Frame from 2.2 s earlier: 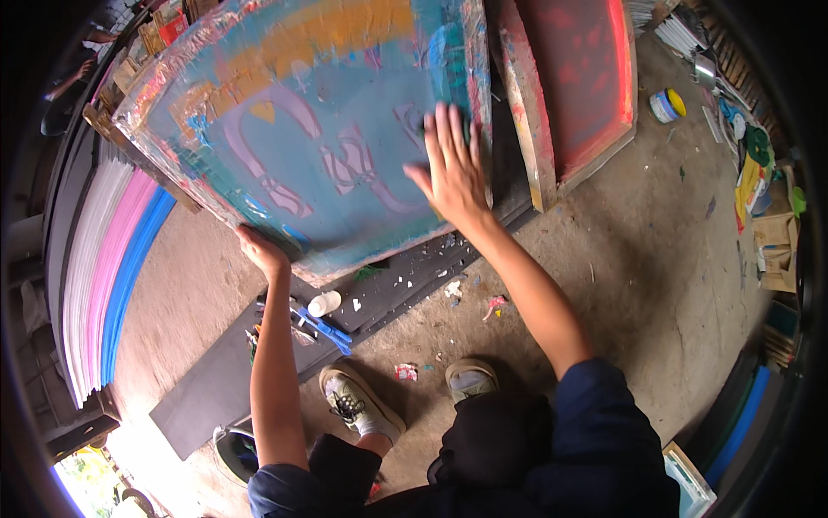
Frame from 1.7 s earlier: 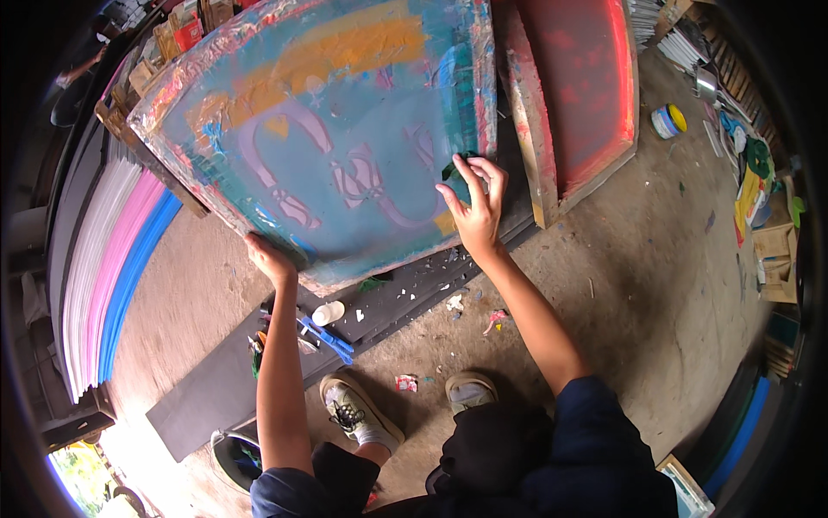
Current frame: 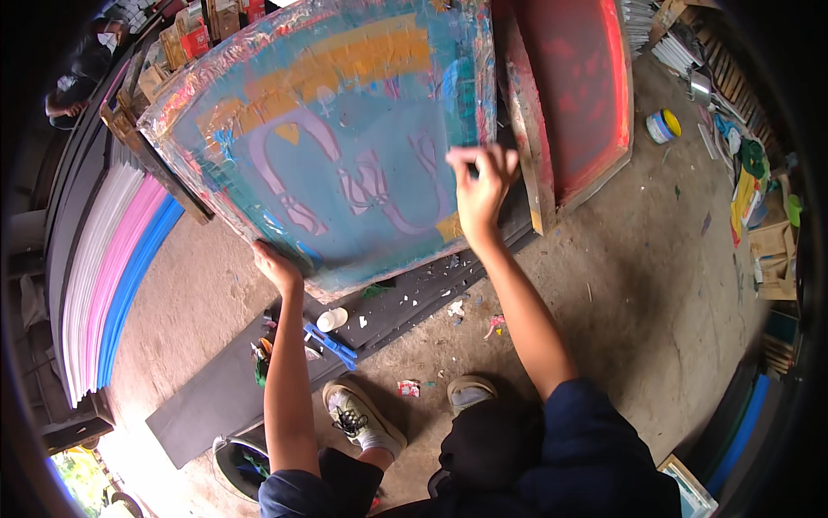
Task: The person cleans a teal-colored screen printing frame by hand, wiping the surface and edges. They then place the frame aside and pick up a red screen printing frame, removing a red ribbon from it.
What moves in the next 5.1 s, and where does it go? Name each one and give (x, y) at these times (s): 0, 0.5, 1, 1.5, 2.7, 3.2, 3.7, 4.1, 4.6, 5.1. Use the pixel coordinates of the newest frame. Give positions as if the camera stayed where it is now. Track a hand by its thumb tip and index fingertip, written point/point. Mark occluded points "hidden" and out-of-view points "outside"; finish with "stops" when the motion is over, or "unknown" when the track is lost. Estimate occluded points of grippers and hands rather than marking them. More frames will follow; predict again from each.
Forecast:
teal screen printing frame: (336, 142) (339, 141) (340, 141) (344, 138) (339, 141) (338, 143) (345, 147) (356, 148) (346, 148) (345, 152)
dark green rag: (471, 168) (474, 133) (469, 148) (471, 103) (466, 205) (457, 220) (447, 264) (436, 269) (422, 275) (422, 275)
dark green rag: (375, 290) (375, 290) (375, 290) (375, 290) (375, 290) (375, 290) (375, 290) (378, 284) (460, 162) (454, 204)
left hand: (250, 243)/(269, 239) (252, 241)/(270, 241) (254, 239)/(271, 240) (255, 239)/(273, 241) (255, 237)/(274, 240) (255, 241)/(272, 243) (257, 236)/(278, 241) (265, 234)/(280, 238) (276, 234)/(242, 227) (279, 236)/(247, 225)
right hand: (453, 157)/(458, 158) (447, 118)/(457, 121) (444, 135)/(453, 137) (441, 87)/(451, 89) (448, 199)/(454, 200) (445, 213)/(449, 214) (432, 261)/(437, 259) (387, 288)/(389, 276) (479, 167)/(481, 159) (445, 202)/(440, 198)

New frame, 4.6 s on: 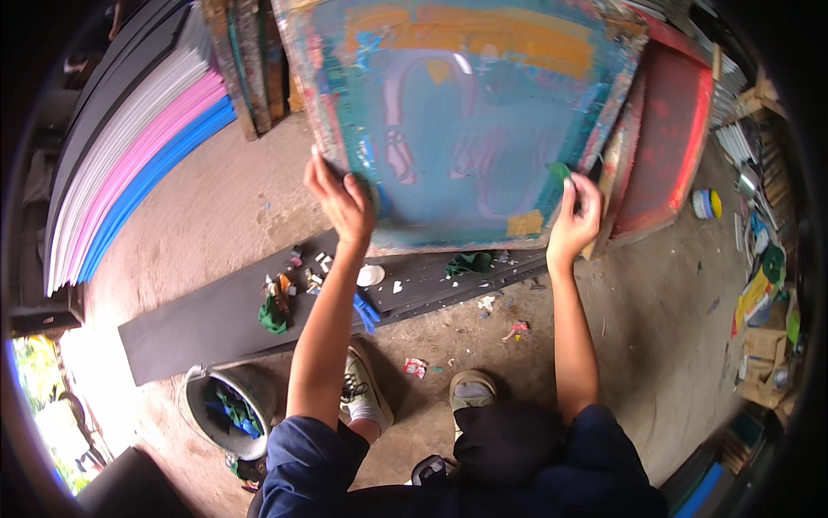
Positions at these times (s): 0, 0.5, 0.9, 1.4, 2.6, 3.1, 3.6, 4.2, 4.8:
teal screen printing frame: (455, 117) (448, 120) (444, 111) (443, 111) (457, 111) (464, 110) (470, 108) (464, 104) (456, 110)
dark green rag: (559, 172) (532, 208) hidden hidden (522, 216) hidden hidden (408, 18) (525, 57)
left hand: (351, 173)/(316, 152) (352, 176)/(323, 152) (350, 176)/(321, 152) (351, 177)/(320, 153) (356, 179)/(333, 153) (361, 178)/(339, 153) (366, 176)/(342, 151) (364, 177)/(337, 153) (358, 179)/(334, 155)
right hand: (569, 184)/(574, 177) (521, 203)/(521, 197) (539, 167)/(536, 158) (553, 164)/(553, 155) (510, 233)/(502, 232) (496, 215)/(471, 213) (477, 176)/(442, 172) (425, 92)/(395, 50) (490, 105)/(519, 62)

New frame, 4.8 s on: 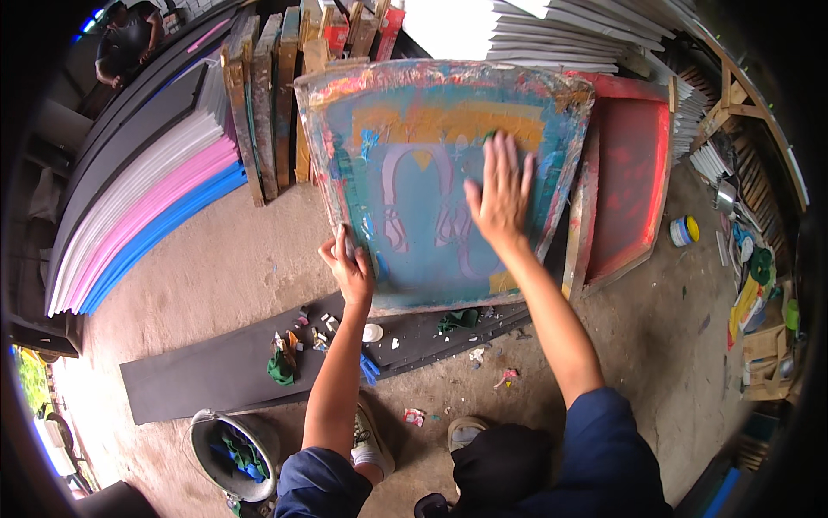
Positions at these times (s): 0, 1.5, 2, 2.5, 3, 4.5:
dark green rag: (493, 136) (519, 217) (542, 163) (535, 119) (448, 92) hidden
right hand: (467, 180)/(489, 141) (522, 222)/(524, 210) (545, 164)/(544, 152) (537, 120)/(534, 109) (454, 93)/(448, 84) (461, 242)/(453, 207)

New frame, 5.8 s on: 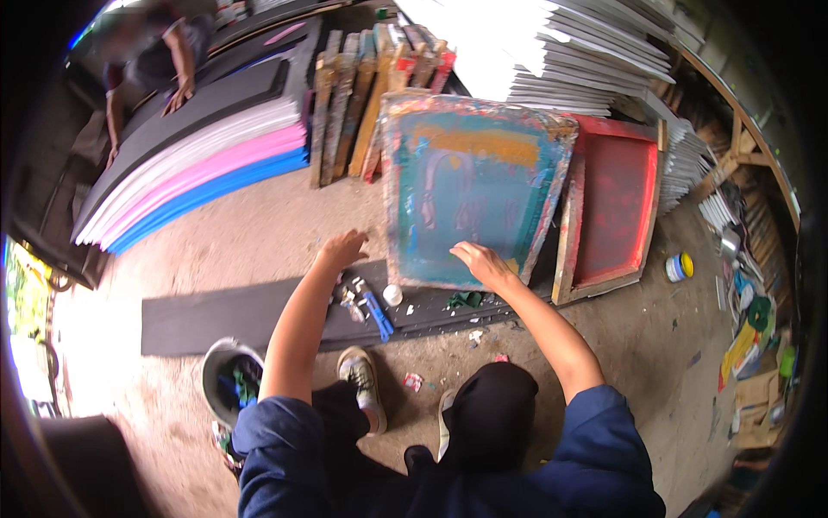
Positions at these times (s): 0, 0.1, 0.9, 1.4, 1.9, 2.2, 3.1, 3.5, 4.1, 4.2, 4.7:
teal screen printing frame: (472, 192) (472, 192) (489, 192) (484, 192) (534, 109) hidden hidden hidden hidden hidden hidden
dark green rag: hidden (450, 269) (439, 296) (439, 296) hidden hidden hidden hidden hidden hidden hidden
left hand: (368, 258)/(365, 241) (371, 265)/(370, 246) (392, 251)/(386, 227) (401, 177)/(405, 176) (386, 123)/(363, 126) outside unknown
right hand: (467, 260)/(453, 251) (460, 271)/(448, 267) (566, 229)/(573, 231) (577, 206)/(571, 212) (658, 243)/(642, 252) (704, 70)/(688, 100) unknown

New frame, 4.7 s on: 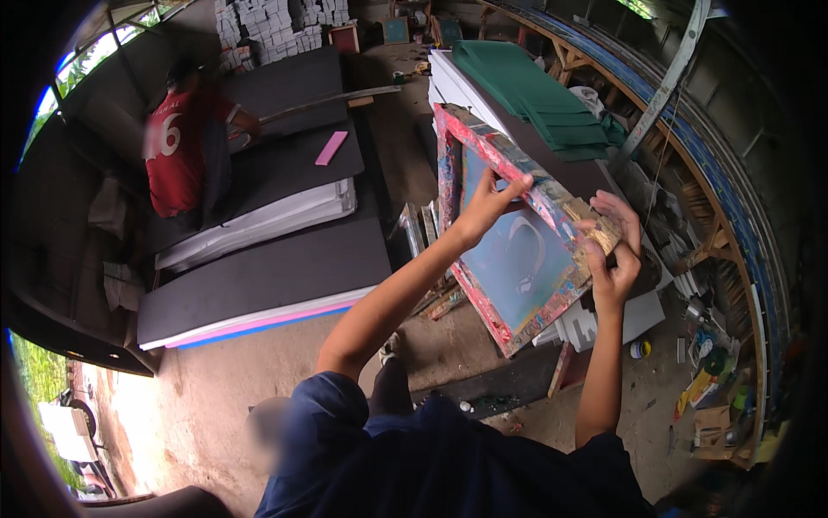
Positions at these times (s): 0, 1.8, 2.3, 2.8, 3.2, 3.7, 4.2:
teal screen printing frame: (515, 233) (431, 123) (426, 156) (437, 171) (441, 172) (444, 171) (452, 170)
left hand: (526, 176)/(517, 168) (446, 139)/(427, 122) (437, 170)/(431, 163) (445, 179)/(438, 170) (451, 176)/(444, 167) (456, 171)/(453, 171) (441, 153)/(442, 153)
right hand: (587, 239)/(587, 224) (449, 158)/(456, 145) (445, 179)/(449, 168) (452, 192)/(455, 185) (455, 190)/(459, 184) (460, 178)/(463, 170) (457, 174)/(457, 169)

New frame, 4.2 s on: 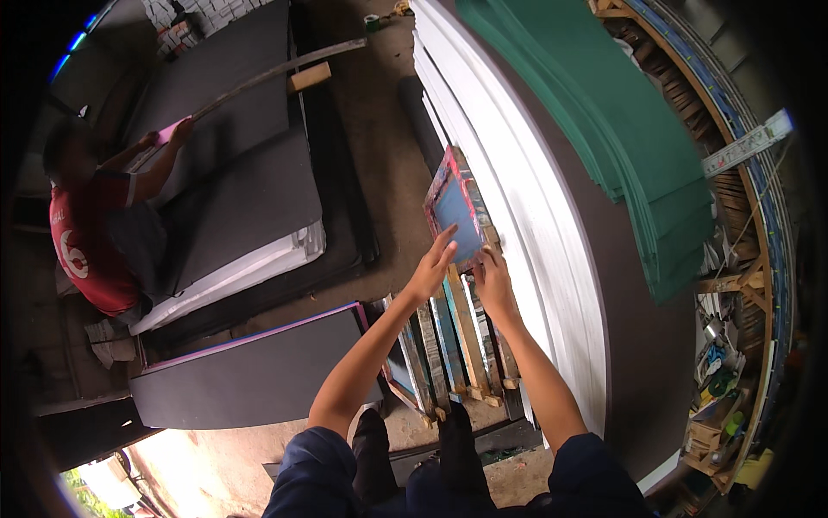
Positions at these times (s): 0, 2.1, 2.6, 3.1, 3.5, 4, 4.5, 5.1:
left hand: (455, 244)/(454, 227) (429, 486)/(430, 487) (482, 483)/(486, 481) (514, 514)/(518, 510) (563, 497)/(566, 493) (571, 495)/(571, 489) (612, 461)/(608, 454) (619, 408)/(610, 401)
right hand: (480, 265)/(480, 253) outside outside outside outside (660, 467)/(657, 467) (669, 417)/(666, 416) (649, 382)/(651, 368)

